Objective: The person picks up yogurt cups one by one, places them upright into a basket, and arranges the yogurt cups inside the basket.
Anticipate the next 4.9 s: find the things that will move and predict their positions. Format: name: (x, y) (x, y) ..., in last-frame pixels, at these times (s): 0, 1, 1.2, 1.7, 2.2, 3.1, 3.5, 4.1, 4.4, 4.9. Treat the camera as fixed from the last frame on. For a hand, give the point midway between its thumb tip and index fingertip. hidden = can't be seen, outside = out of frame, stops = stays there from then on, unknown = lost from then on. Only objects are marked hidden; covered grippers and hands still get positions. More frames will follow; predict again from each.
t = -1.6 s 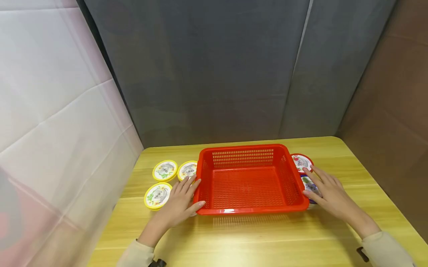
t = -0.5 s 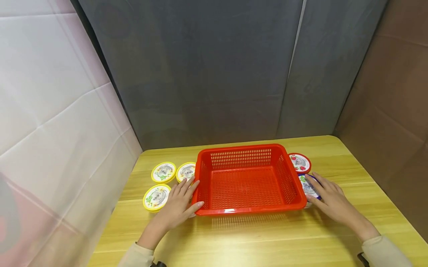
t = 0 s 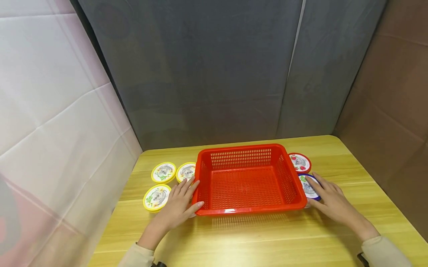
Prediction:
blue-lidded yogurt cup: (309, 186) (309, 186) (309, 186) (313, 186) (317, 185) (324, 175) (325, 170) (321, 166) (317, 165) (305, 163)
right hand: (295, 188) (295, 188) (296, 187) (300, 185) (304, 184) (312, 174) (313, 170) (310, 165) (305, 164) (293, 164)

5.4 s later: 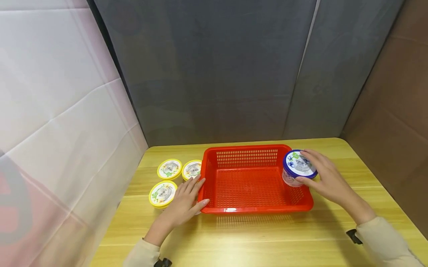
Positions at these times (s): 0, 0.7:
blue-lidded yogurt cup: (300, 165) (279, 170)
right hand: (288, 166) (266, 171)

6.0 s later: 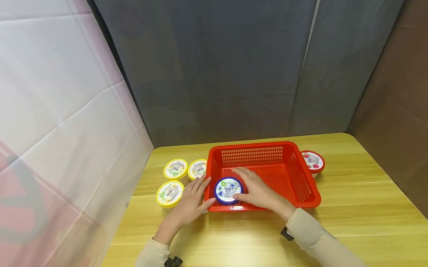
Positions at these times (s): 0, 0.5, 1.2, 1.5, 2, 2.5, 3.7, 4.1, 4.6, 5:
right hand: (223, 182) (233, 176) (252, 166) (260, 160) (275, 154) (288, 150) (303, 151) (303, 155) (302, 159) (302, 161)

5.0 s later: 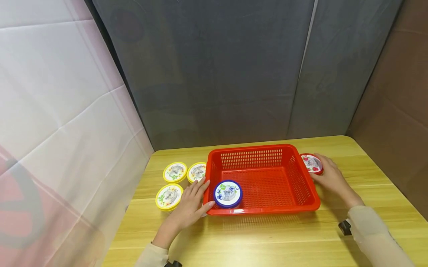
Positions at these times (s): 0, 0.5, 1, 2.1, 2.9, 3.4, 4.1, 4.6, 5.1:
red-lidded yogurt cup: (312, 164) (312, 164) (313, 164) (320, 162) (324, 156) (325, 151) (324, 149) (320, 148) (310, 147)
right hand: (301, 163) (300, 164) (303, 163) (312, 160) (316, 153) (317, 150) (316, 147) (312, 146) (303, 146)

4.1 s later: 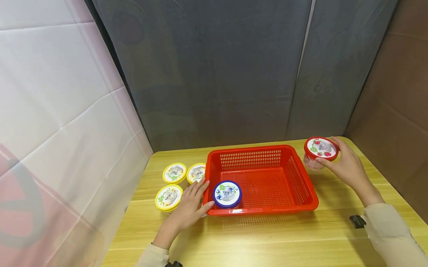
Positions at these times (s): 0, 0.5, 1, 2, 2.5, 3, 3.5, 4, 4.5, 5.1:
red-lidded yogurt cup: (321, 150) (317, 148) (308, 148) (284, 155) (275, 163) (268, 170) (262, 178) (257, 184) (257, 188) (257, 190)
right hand: (314, 148) (310, 147) (301, 146) (277, 154) (267, 162) (260, 170) (254, 177) (250, 183) (248, 187) (249, 189)

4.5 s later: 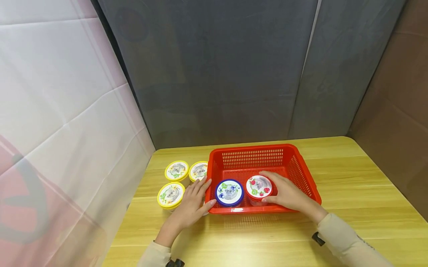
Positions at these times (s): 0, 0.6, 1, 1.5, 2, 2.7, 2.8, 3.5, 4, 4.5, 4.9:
right hand: (250, 186) (251, 188) (251, 187) (251, 184) (251, 183) (257, 178) (261, 176) (280, 179) (288, 183) (288, 187) (288, 187)

